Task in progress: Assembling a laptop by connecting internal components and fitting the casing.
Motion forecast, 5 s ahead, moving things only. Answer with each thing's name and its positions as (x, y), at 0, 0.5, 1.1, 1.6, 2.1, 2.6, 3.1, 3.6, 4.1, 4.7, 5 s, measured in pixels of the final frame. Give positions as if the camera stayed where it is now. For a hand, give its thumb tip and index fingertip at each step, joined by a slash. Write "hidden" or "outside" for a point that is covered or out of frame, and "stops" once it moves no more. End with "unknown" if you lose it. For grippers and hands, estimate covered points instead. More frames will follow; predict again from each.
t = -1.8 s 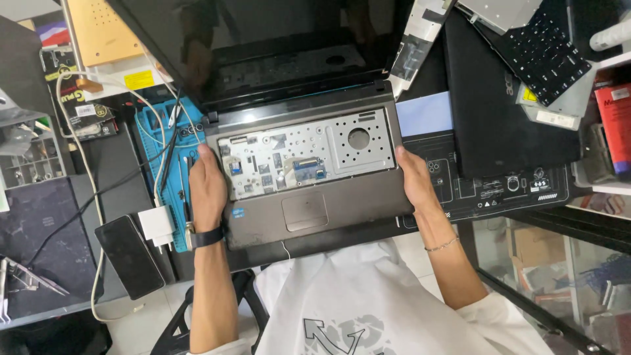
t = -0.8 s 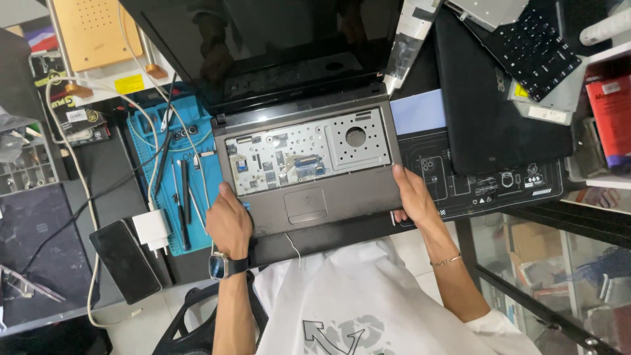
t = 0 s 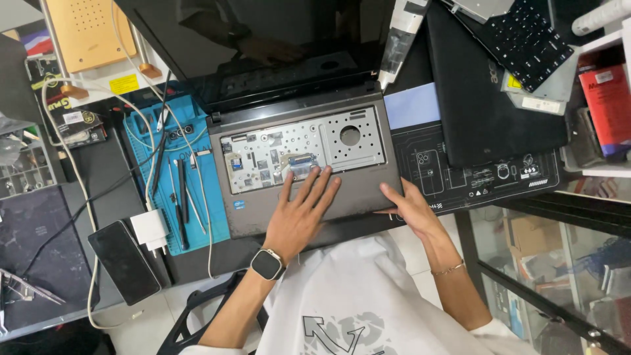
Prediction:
left hand: (326, 221)/(337, 177) (335, 217)/(337, 176) (252, 156)/(219, 126) (219, 159)/(210, 132) (231, 167)/(218, 140) (235, 187)/(239, 170) (244, 197)/(243, 171) (276, 201)/(253, 174) (264, 195)/(252, 176) (253, 201)/(255, 182) (279, 217)/(263, 189)
right hand: (383, 184)/(377, 178) (382, 183)/(376, 177) (377, 189)/(405, 201) (343, 135)/(376, 98) (343, 135)/(376, 98) (339, 146)/(352, 113) (311, 224)/(301, 175) (328, 229)/(300, 185) (321, 228)/(298, 183) (318, 220)/(296, 179) (318, 222)/(300, 184)

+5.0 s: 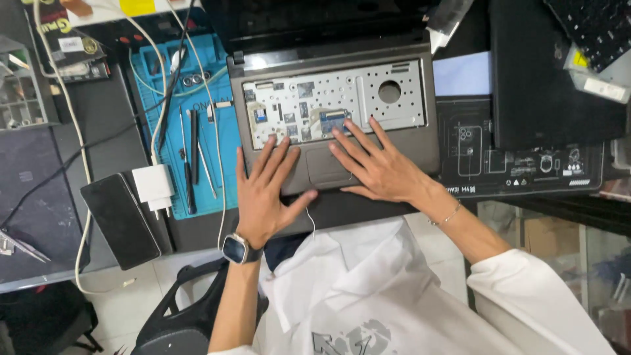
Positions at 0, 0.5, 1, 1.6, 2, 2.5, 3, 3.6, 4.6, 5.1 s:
dark Acer laptop: (333, 97) (342, 98) (348, 110) (358, 110) (361, 112) (362, 109) (366, 107) (373, 109) (369, 106) (363, 106)
left hand: (307, 181)/(293, 146) (290, 192)/(300, 148) (288, 200)/(295, 164) (369, 192)/(366, 170) (376, 198)/(377, 176) (384, 196)/(385, 175) (352, 185)/(350, 162) (301, 185)/(289, 169) (413, 175)/(415, 158) (387, 177)/(381, 159)
right hand: (345, 193)/(333, 147) (351, 195)/(340, 148) (380, 201)/(374, 158) (381, 198)/(379, 155) (414, 192)/(399, 167) (411, 202)/(407, 176) (435, 186)/(439, 153) (503, 183)/(499, 161) (536, 170)/(511, 145) (535, 167)/(511, 142)

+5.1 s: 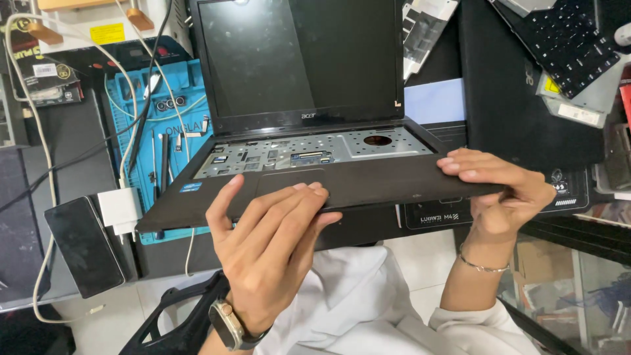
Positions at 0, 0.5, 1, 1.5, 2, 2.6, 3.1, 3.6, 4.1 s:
dark Acer laptop: (311, 136) (306, 136) (313, 128) (311, 134) (319, 129) (317, 128) (317, 123) stops
left hand: (332, 210)/(321, 193) (330, 209)/(327, 195) (229, 186)/(213, 160) (130, 163)/(151, 151) (130, 141)/(153, 144) (159, 153)/(169, 140) (187, 160)/(183, 141) (196, 164)/(192, 153) (198, 164)/(191, 159)
right hand: (485, 199)/(467, 171) (481, 197)/(463, 171) (524, 147)/(501, 132) (546, 133)/(519, 136) (520, 90)/(495, 99) (466, 124)/(454, 111) (435, 129)/(443, 109) (429, 133)/(436, 126) (416, 154)/(421, 141)

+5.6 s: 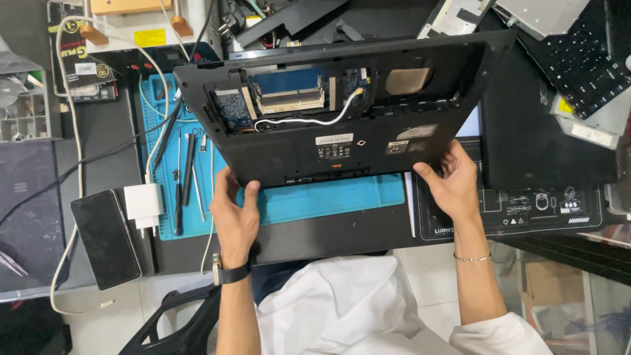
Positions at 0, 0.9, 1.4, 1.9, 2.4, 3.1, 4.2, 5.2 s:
dark Acer laptop: (337, 118) (334, 112) (332, 124) (332, 145) (332, 143) (329, 143) (373, 177) (370, 153)
left hand: (257, 180)/(239, 165) (255, 177)/(236, 160) (246, 188)/(229, 169) (247, 200)/(228, 192) (257, 183)/(239, 180) (257, 167)/(235, 161) (298, 284)/(260, 237) (279, 219)/(279, 189)
right hand: (414, 165)/(429, 134) (410, 161)/(426, 137) (413, 182)/(429, 156) (417, 191)/(439, 165) (410, 181)/(433, 158) (407, 167)/(431, 155) (440, 233)/(414, 202) (395, 114)/(381, 85)

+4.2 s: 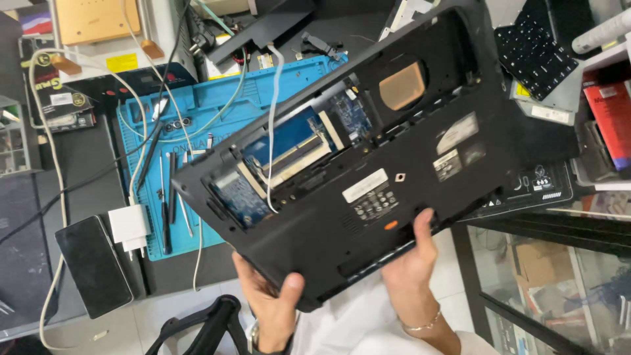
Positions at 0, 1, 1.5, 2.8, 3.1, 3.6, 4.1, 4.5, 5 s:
dark Acer laptop: (360, 166) (354, 144) (301, 142) (305, 127) stops
thin white antenna cable: (272, 128) (272, 128) (272, 128) (369, 145) (371, 144) (372, 145) (371, 141) (370, 142) hidden
left hand: (298, 274)/(257, 234) (273, 214)/(272, 187) (271, 222)/(275, 202) (358, 175)/(362, 161) (359, 174)/(362, 157) (365, 175)/(370, 162) (360, 172)/(363, 156) (359, 173)/(364, 154) (362, 183)/(367, 158)
right hand: (429, 212)/(402, 187) (373, 104)/(358, 80) (287, 107)/(285, 96) (379, 152)/(372, 143) (387, 157)/(375, 145) (384, 155)/(372, 147) stops

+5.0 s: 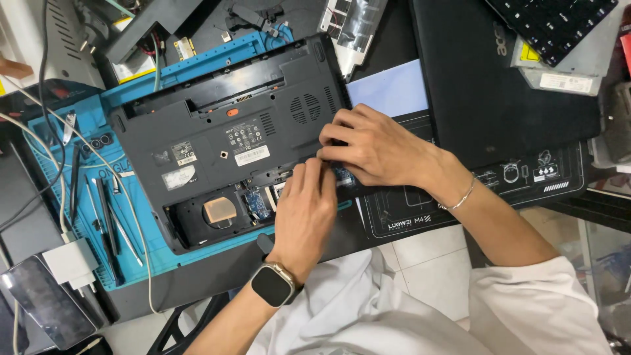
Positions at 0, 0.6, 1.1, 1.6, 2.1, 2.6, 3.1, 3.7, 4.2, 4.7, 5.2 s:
thin white antenna cable: hidden hidden (320, 161) (324, 168) (319, 165) (319, 165) (319, 164) (295, 172) (300, 174) (312, 168) (306, 169)
left hand: (321, 197)/(323, 168) (314, 195)/(323, 164) (299, 187)/(315, 157) (305, 176)/(317, 155) (294, 178)/(316, 156) (297, 178)/(317, 158) (292, 187)/(307, 167) (259, 192)/(266, 177) (280, 190)/(281, 176) (296, 192)/(302, 172) (290, 201)/(302, 173)
right hand: (345, 164)/(326, 157) (351, 164)/(330, 157) (352, 178)/(333, 166) (349, 178)/(335, 167) (347, 178)/(327, 164) (349, 177)/(330, 162) (350, 176)/(332, 166) (344, 177)/(325, 166) (346, 183)/(321, 168) stops

